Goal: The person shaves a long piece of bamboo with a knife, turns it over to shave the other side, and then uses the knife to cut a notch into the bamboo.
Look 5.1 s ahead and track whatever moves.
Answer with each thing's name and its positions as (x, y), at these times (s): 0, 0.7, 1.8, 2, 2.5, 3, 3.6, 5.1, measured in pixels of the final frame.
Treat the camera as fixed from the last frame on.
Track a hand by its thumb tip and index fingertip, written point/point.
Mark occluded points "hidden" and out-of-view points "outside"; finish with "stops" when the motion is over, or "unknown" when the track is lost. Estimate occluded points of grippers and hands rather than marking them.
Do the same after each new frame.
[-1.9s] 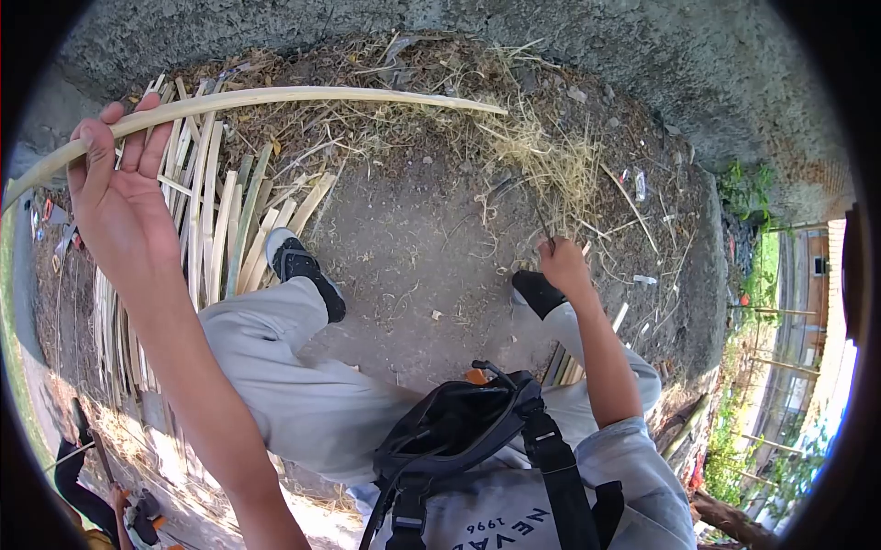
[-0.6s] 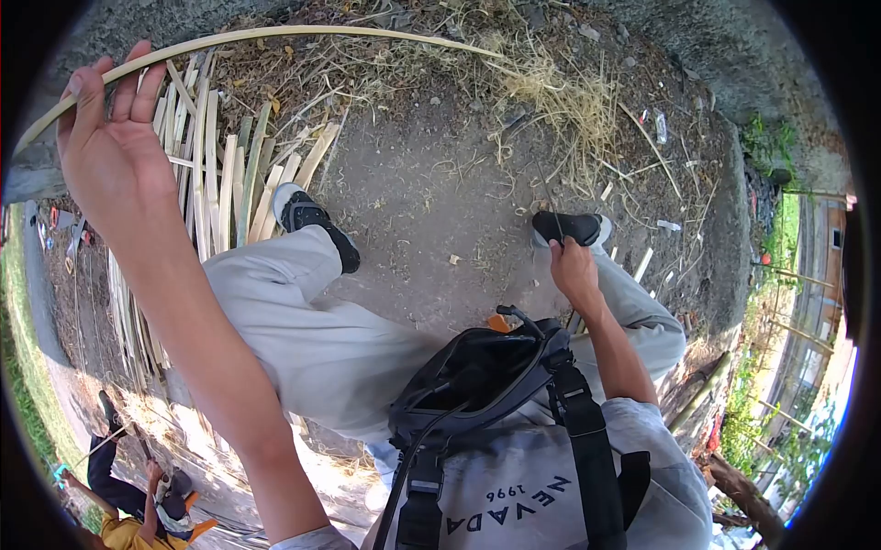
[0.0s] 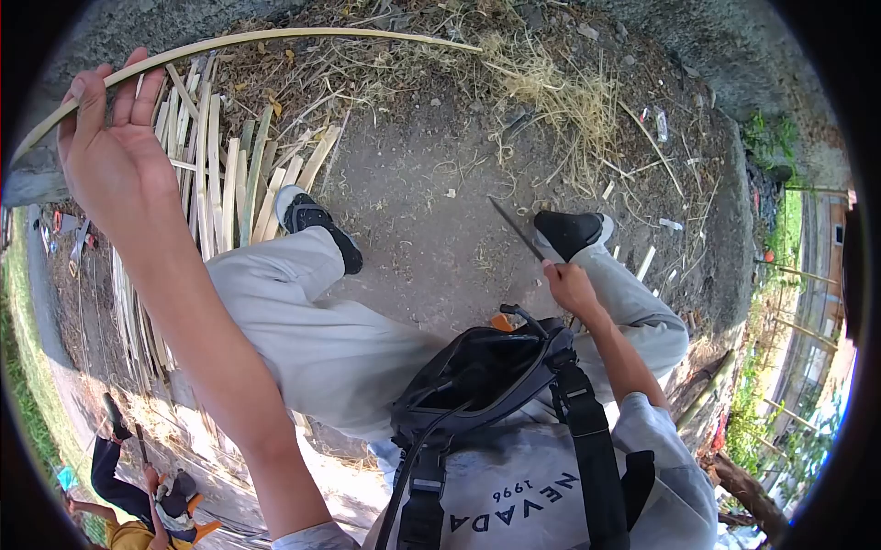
long pale bamboo strip: (251, 36) (256, 36) (248, 37) (230, 45) (162, 58) (142, 42) (178, 16) (198, 10)
long knife with wooden handle: (527, 241) (509, 213) (514, 198) (542, 184) (586, 168) (560, 216) (582, 191) (568, 195)
left hand: (92, 77)/(94, 82) (97, 71)/(98, 77) (106, 65)/(106, 70) (103, 71)/(103, 78) (102, 66)/(98, 78) (115, 35)/(110, 30) outside outside
right hand: (545, 263)/(552, 278) (522, 233)/(529, 242) (537, 214)/(545, 233) (559, 195)/(565, 206) (598, 181)/(608, 194) (567, 245)/(563, 268) (581, 216)/(574, 230) (564, 218)/(561, 234)

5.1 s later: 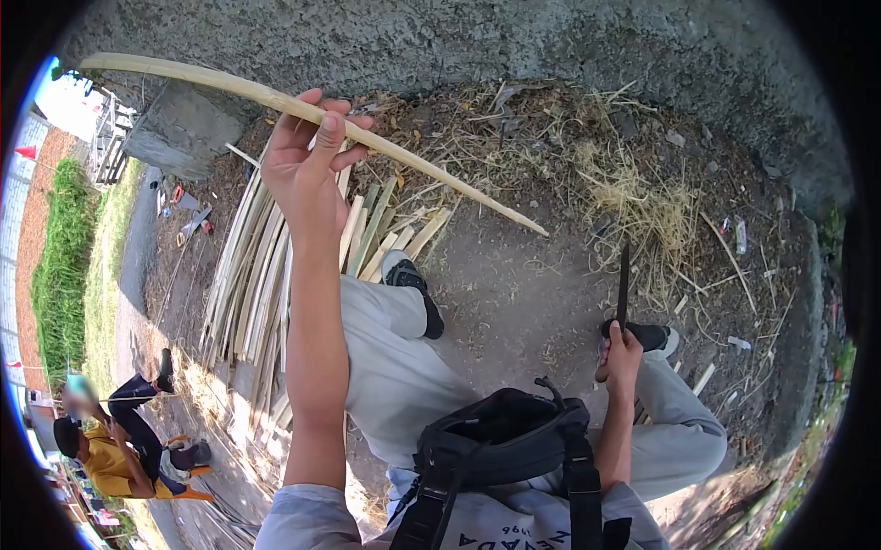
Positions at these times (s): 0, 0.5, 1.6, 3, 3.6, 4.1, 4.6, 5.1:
long pale bamboo strip: (347, 129) (403, 135) (402, 173) (430, 80) (525, 47) (523, 58) (497, 60) (497, 60)
long knife with wooden handle: (622, 302) (619, 295) (526, 283) (611, 246) outside outside (543, 41) (522, 9)
left hand: (339, 113)/(325, 93) (390, 109)/(383, 80) (392, 156)/(385, 118) (450, 100)/(447, 75) (539, 92)/(537, 68) (533, 101)/(526, 85) (503, 101)/(502, 86) (502, 107)/(500, 86)
right hand: (615, 323)/(611, 338) (609, 316)/(605, 331) (529, 312)/(528, 330) (591, 286)/(589, 297) unknown

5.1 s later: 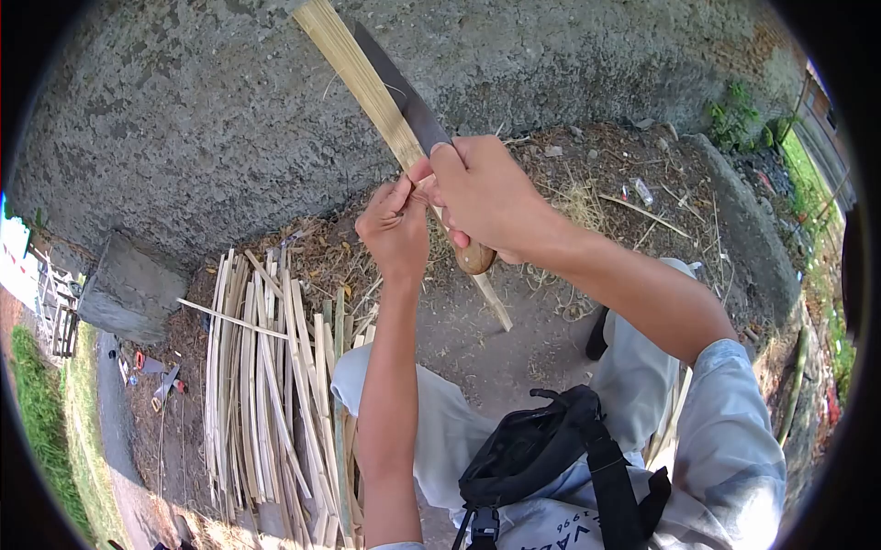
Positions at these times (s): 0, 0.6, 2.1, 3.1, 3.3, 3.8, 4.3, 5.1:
long pale bamboo strip: (410, 157) (419, 165) (383, 243) (374, 218) (373, 214) (370, 216) (370, 208) (388, 184)
long knife with wooden handle: (424, 126) (448, 163) (520, 305) (514, 291) (513, 287) (510, 288) (498, 254) (508, 217)
left hand: (422, 184)/(417, 172) (429, 189)/(419, 176) (348, 209)/(339, 202) (328, 200)/(366, 180) (331, 197)/(371, 179) (330, 196)/(365, 183) (330, 195)/(362, 183) (192, 103)/(279, 56)
right hand: (438, 159)/(427, 194) (467, 196)/(456, 224) (531, 326)/(535, 322) (523, 314)/(529, 314) (521, 310)/(528, 313) (517, 309)/(524, 314) (508, 270)/(510, 291) (536, 240)/(539, 277)

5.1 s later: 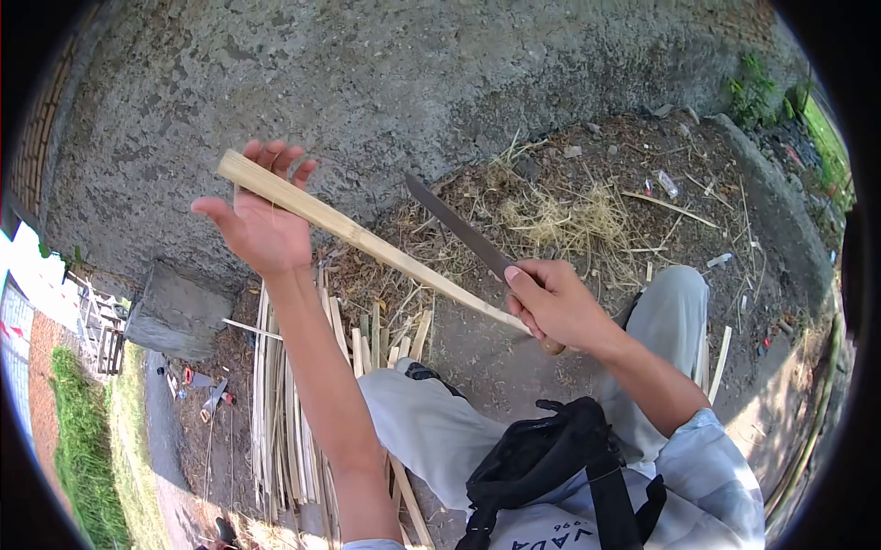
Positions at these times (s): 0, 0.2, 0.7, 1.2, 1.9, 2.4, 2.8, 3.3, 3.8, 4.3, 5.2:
long pale bamboo strip: (365, 241) (372, 247) (416, 243) (456, 224) (484, 229) (457, 235) (449, 234) (461, 246) (455, 257) (428, 273) (409, 302)
long knife with wooden handle: (485, 250) (489, 256) (481, 257) (479, 232) (493, 240) (500, 277) (496, 272) (514, 306) (505, 301) (518, 328) (507, 325)
left hand: (198, 204)/(259, 145) (196, 167)/(255, 165) (250, 88)/(283, 136) (324, 55)/(355, 94) (381, 40)/(393, 91) (330, 69)/(347, 115) (328, 68)/(341, 110) (358, 72)/(357, 117) (349, 96)/(332, 136) (290, 128)/(282, 164) (199, 192)/(205, 215)
right hand: (512, 270)/(518, 303) (518, 282)/(526, 314) (517, 284)/(528, 321) (520, 260)/(527, 300) (530, 284)/(534, 317) (525, 299)/(532, 325) (523, 305)/(531, 326) (529, 330)/(536, 344) (526, 330)/(530, 339) (530, 350)/(534, 357) (526, 351)/(528, 356)

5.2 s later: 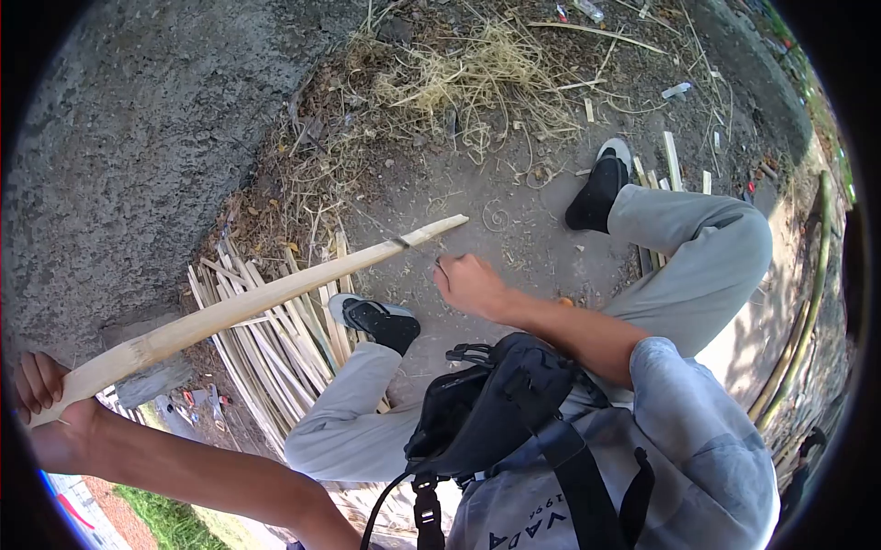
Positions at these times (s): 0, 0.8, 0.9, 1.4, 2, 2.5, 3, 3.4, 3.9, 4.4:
long pale bamboo strip: (241, 307) (247, 335) (247, 336) (256, 326) (254, 327) (266, 320) (262, 317) (266, 317) (256, 320) (250, 321)
long knife with wooden handle: (405, 245) (392, 264) (425, 240) (397, 260) (439, 236) (437, 242) (462, 229) (458, 232) (479, 236) (479, 243)
right hand: (440, 272)/(448, 273) (427, 286)/(433, 284) (448, 262)/(457, 262) (430, 282)/(433, 276) (465, 263)/(471, 264) (467, 275)/(470, 274) (488, 257)/(490, 257) (483, 253)/(486, 251) (500, 264)/(507, 264) (509, 273)/(516, 273)

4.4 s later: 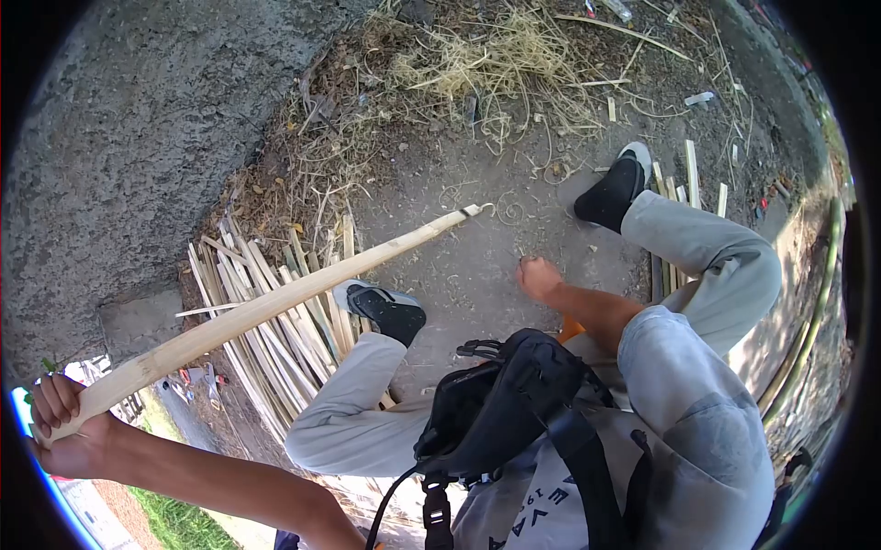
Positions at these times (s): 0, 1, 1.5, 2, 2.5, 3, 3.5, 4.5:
long knife with wooden handle: (493, 236) (512, 234) (438, 238) (433, 235) (450, 232) (427, 234) (472, 218) (501, 226)
right hand: (522, 269)/(528, 269) (541, 270)/(547, 272) (463, 253)/(476, 262) (458, 254)/(473, 268) (470, 248)/(484, 255) (462, 256)/(479, 267) (494, 243)/(506, 253) (521, 247)/(531, 261)

